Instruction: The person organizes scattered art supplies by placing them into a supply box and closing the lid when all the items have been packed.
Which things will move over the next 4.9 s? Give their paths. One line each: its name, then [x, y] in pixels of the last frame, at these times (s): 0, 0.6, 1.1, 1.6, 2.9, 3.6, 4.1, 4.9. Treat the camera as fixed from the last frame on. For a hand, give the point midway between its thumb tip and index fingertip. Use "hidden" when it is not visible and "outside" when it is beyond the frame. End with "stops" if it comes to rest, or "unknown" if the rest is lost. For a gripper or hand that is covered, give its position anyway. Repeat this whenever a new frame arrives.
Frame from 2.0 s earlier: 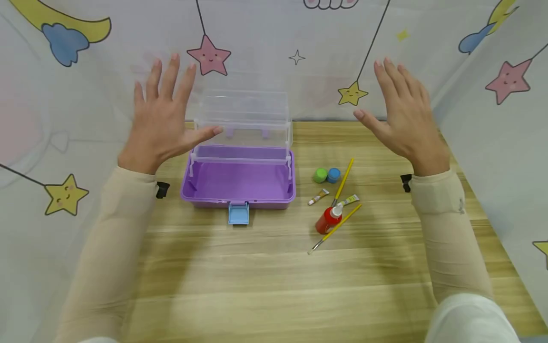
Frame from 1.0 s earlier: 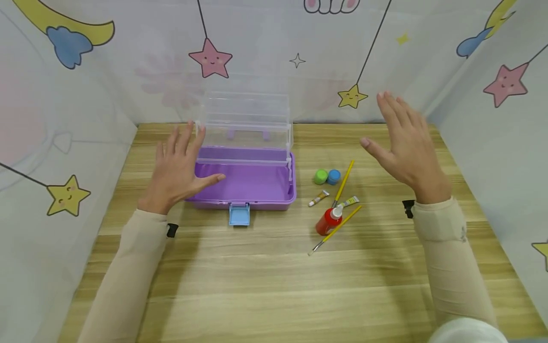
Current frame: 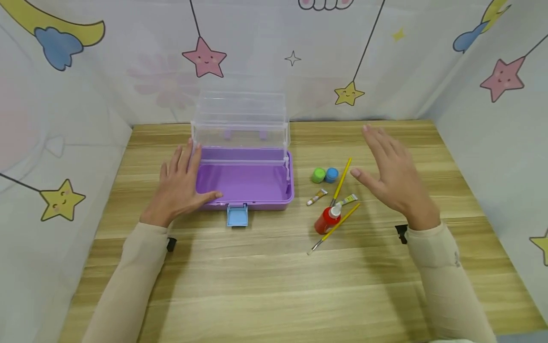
red glue bottle with white nozzle: [327, 220] [327, 220] [327, 220] [327, 220] [328, 221] [328, 220] [328, 216] [333, 199]
right hand: [351, 149] [348, 172] [338, 196] [320, 211] [319, 217] [318, 222] [319, 214] [326, 199]

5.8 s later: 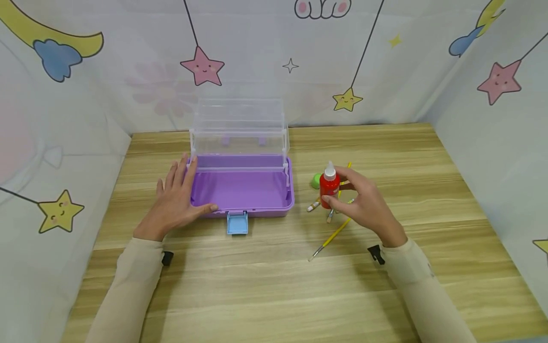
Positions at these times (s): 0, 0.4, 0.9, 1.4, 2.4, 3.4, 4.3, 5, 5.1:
red glue bottle with white nozzle: [330, 187] [325, 178] [318, 171] [310, 167] [296, 163] [274, 165] [258, 169] [252, 177] [251, 178]
right hand: [321, 186] [317, 177] [309, 172] [301, 165] [289, 164] [267, 166] [253, 170] [247, 178] [247, 180]

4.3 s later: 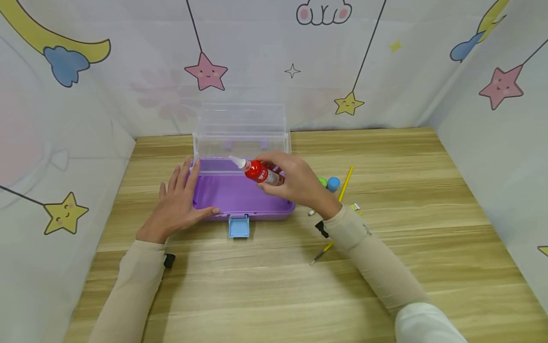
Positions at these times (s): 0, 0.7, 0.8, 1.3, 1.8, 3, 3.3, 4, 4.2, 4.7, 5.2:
red glue bottle with white nozzle: [259, 172] [253, 180] [253, 181] [252, 188] [255, 195] [258, 207] stops
right hand: [254, 173] [249, 181] [249, 183] [250, 188] [252, 194] [260, 206] [259, 205] [260, 198] [261, 195] [270, 186] [284, 181]

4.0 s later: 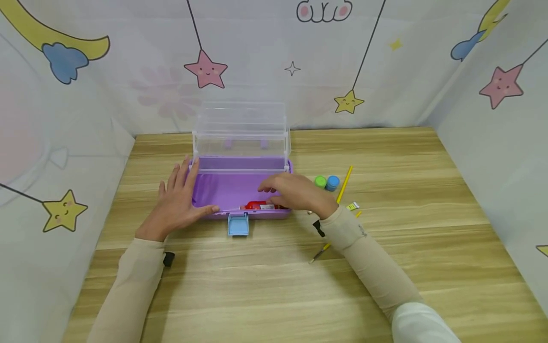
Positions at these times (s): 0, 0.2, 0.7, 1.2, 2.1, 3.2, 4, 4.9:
right hand: [259, 197] [261, 194] [269, 184] [283, 180] [312, 174] [330, 190] [326, 215] [324, 241]

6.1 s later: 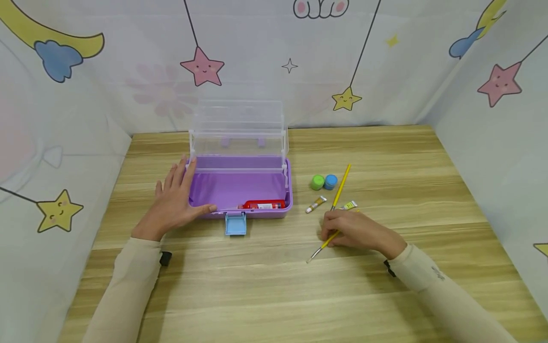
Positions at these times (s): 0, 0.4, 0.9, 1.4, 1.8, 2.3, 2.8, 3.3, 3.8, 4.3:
yellow paintbrush: [335, 234] [334, 235] [332, 239] [335, 228] [343, 198] [348, 177] [340, 168] [324, 162] [303, 155] [287, 151]
right hand: [322, 242] [321, 244] [320, 241] [319, 233] [326, 204] [329, 181] [319, 172] [302, 166] [283, 160] [267, 156]

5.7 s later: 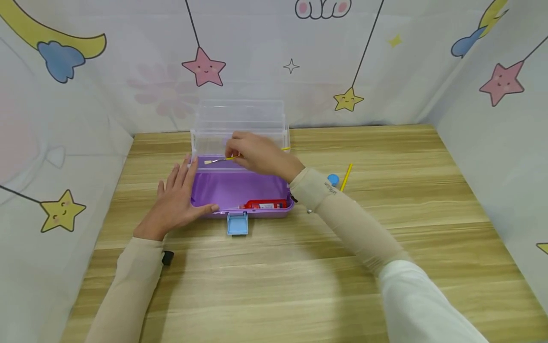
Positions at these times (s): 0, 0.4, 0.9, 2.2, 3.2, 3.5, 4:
yellow paintbrush: [246, 156] [242, 159] [242, 164] [244, 168] stops
right hand: [227, 161] [223, 162] [224, 166] [225, 173] [258, 159] [282, 156] [315, 165]

